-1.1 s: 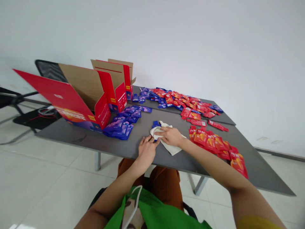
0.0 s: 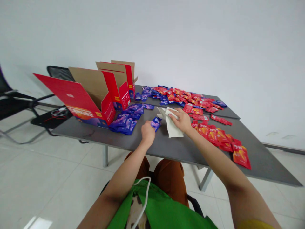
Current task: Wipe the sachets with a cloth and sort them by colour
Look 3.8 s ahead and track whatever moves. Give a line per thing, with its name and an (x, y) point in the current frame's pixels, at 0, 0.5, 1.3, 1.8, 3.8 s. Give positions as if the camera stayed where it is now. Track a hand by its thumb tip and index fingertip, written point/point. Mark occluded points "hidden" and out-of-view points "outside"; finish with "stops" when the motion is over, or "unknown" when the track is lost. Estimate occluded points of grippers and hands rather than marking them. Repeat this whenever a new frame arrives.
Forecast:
white cloth: (172, 123) (168, 129) (177, 121) (162, 139) (177, 134)
blue sachet: (155, 123) (157, 134) (160, 135) (160, 131) hidden
left hand: (152, 126)/(154, 125) (155, 131)/(157, 129) (154, 133)/(157, 130) (154, 130)/(154, 130) unknown
right hand: (171, 114)/(169, 109) (157, 130)/(153, 126) (179, 109)/(172, 107) (155, 140)/(149, 131) (173, 123)/(175, 121)

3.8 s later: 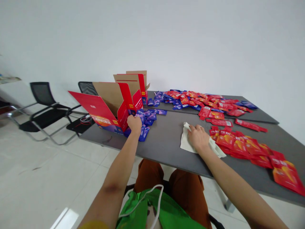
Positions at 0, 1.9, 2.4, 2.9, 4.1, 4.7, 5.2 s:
white cloth: (193, 141) (192, 143) (191, 143) (192, 134) (185, 132) (177, 143) (181, 131)
blue sachet: (161, 112) hidden hidden hidden (167, 142) (170, 144) (168, 138)
right hand: (188, 130)/(190, 128) (187, 132)/(186, 128) (188, 131)/(188, 127) (194, 122)/(197, 123) (175, 127)/(170, 124) (167, 141)/(163, 138) (176, 122)/(171, 120)

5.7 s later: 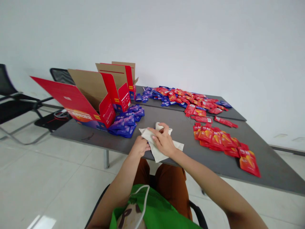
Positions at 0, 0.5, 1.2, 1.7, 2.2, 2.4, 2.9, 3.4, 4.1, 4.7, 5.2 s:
white cloth: (160, 145) (166, 132) (160, 137) (166, 131) (169, 134) (170, 133) (174, 135) stops
blue sachet: (154, 136) (154, 139) (151, 143) (155, 139) (155, 139) (155, 139) (123, 119) hidden hidden hidden hidden
right hand: (154, 137)/(149, 130) (155, 128)/(154, 125) (153, 140)/(148, 135) (161, 127)/(158, 123) (159, 132)/(156, 128) (161, 129)/(159, 126) (165, 130)/(164, 126) stops

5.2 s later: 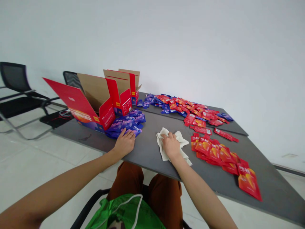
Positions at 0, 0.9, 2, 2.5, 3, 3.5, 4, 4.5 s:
white cloth: (171, 146) (170, 145) (172, 140) (169, 141) (171, 145) (173, 141) (169, 139) (175, 139)
blue sachet: (165, 111) (165, 111) (166, 117) (155, 133) (158, 135) (162, 138) (163, 140) (164, 141)
left hand: (135, 138)/(138, 136) (158, 112)/(156, 113) (164, 113)/(164, 114) (161, 127)/(160, 127) (159, 129)/(159, 131) (158, 152)/(166, 147) (160, 153)/(164, 151) (156, 154)/(166, 150)
right hand: (163, 138)/(162, 135) (165, 139)/(162, 136) (168, 134)/(166, 130) (165, 136)/(168, 125) (164, 137)/(165, 134) (169, 133)/(165, 130) (160, 136)/(157, 132) (171, 131)/(165, 129)

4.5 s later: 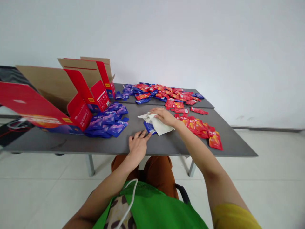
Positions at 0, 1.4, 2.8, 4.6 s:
white cloth: (158, 123) (154, 126) (155, 130) (143, 130)
blue sachet: (150, 128) (145, 131) (143, 129) hidden
left hand: (144, 140)/(152, 135) (139, 137)/(145, 135) (140, 139)/(146, 136) (140, 124)/(141, 124)
right hand: (153, 116)/(148, 116) (147, 120)/(142, 121) (148, 126)/(142, 127) (143, 125)/(138, 120)

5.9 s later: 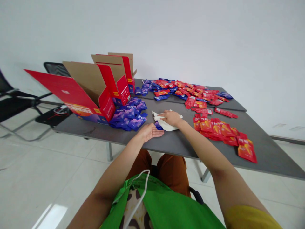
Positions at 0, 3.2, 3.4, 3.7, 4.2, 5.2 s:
white cloth: (167, 122) (175, 124) (172, 128) (171, 129) (177, 122) (176, 119)
blue sachet: (161, 98) (171, 109) (171, 113) (171, 120) (165, 127) (164, 125)
left hand: (156, 127)/(161, 127) (161, 112)/(162, 113) unknown
right hand: (161, 118)/(159, 115) (173, 120)/(170, 114) (169, 123)/(167, 115) (166, 126)/(165, 120) (173, 115)/(169, 114) (174, 112)/(168, 111)

